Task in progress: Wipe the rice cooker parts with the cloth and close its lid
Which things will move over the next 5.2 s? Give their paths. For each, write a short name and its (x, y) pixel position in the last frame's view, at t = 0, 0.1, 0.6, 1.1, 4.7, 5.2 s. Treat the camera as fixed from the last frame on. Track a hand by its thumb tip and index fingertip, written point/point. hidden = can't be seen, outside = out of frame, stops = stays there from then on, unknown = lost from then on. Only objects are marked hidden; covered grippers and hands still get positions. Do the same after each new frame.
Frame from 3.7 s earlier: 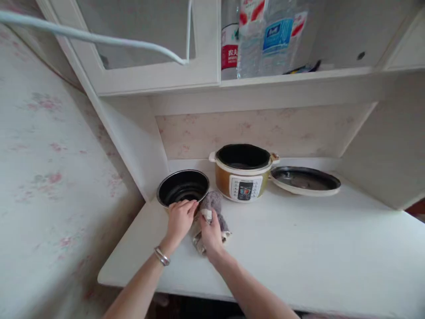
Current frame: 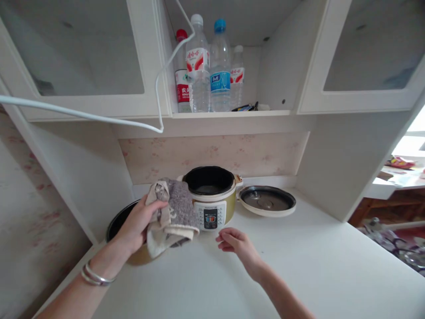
grey patterned cloth: (171, 214) (175, 191) (206, 178) (222, 178) (203, 172) hidden
left hand: (168, 202)/(167, 193) (173, 181)/(169, 173) (207, 167)/(206, 166) (226, 172)/(226, 171) (204, 178)/(205, 180) unknown
right hand: (223, 233)/(219, 237) (236, 234)/(233, 239) (249, 240)/(244, 243) (246, 221)/(244, 221) (232, 185)/(237, 184) (232, 186)/(237, 184)

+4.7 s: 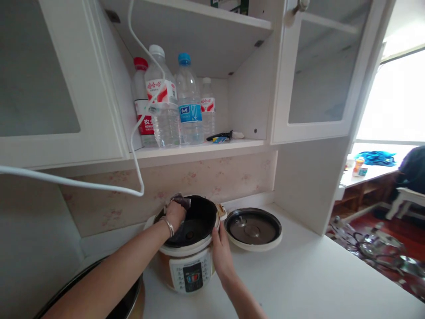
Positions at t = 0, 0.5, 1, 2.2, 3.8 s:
grey patterned cloth: (179, 209) hidden hidden hidden (210, 265)
right hand: (215, 227)/(220, 220) (214, 228)/(220, 220) (214, 229)/(220, 222) (215, 231)/(220, 221) (233, 275)/(218, 263)

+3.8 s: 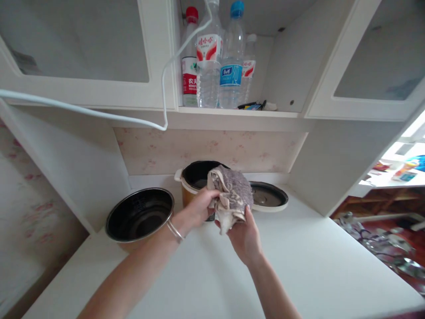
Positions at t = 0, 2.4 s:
grey patterned cloth: (230, 196) (269, 249)
left hand: (225, 194)/(228, 190) (199, 258)/(204, 262)
right hand: (245, 207)/(234, 201) (198, 249)/(201, 265)

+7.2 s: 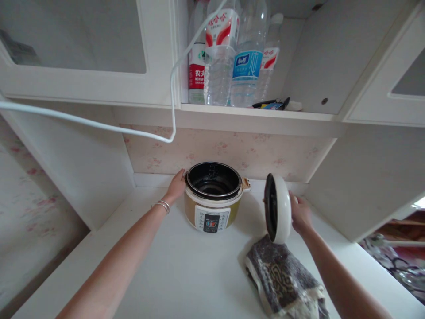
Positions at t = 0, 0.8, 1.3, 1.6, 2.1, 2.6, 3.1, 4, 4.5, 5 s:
round rice cooker lid: (278, 208) (225, 181) (214, 178) stops
right hand: (289, 194)/(285, 197) (217, 165)/(223, 161) (202, 161)/(209, 159) (199, 162)/(206, 161) (205, 163)/(208, 161) (201, 162)/(205, 161) (204, 163)/(207, 161) (206, 166)/(208, 163) (202, 164)/(204, 162) (206, 165)/(207, 164)

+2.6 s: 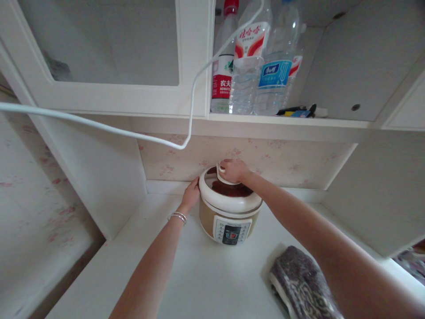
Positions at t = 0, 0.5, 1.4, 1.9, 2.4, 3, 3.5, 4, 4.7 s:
gold and white rice cooker body: (229, 215) (229, 215) (229, 215) (229, 215) (229, 215) (229, 215) (229, 215) (229, 215) (235, 222)
right hand: (219, 171)/(222, 169) (222, 171)/(224, 169) (224, 174)/(225, 171) (220, 172)/(221, 170) (224, 173)/(225, 172) (223, 175)/(224, 173) (222, 175)/(222, 172) (222, 174)/(222, 170) (226, 177)/(225, 174)

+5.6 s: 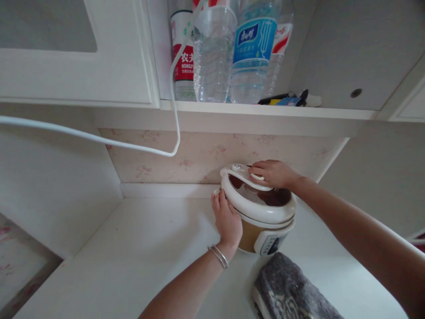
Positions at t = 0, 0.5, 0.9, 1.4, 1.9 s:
round rice cooker lid: (258, 192) (262, 197) (274, 202) (286, 198) (296, 198)
gold and white rice cooker body: (258, 225) (262, 228) (272, 236) (282, 232) (291, 229)
right hand: (251, 179)/(250, 176) (252, 175)/(255, 176) (263, 177)/(267, 179) (275, 175)/(279, 177) (289, 178)/(289, 170)

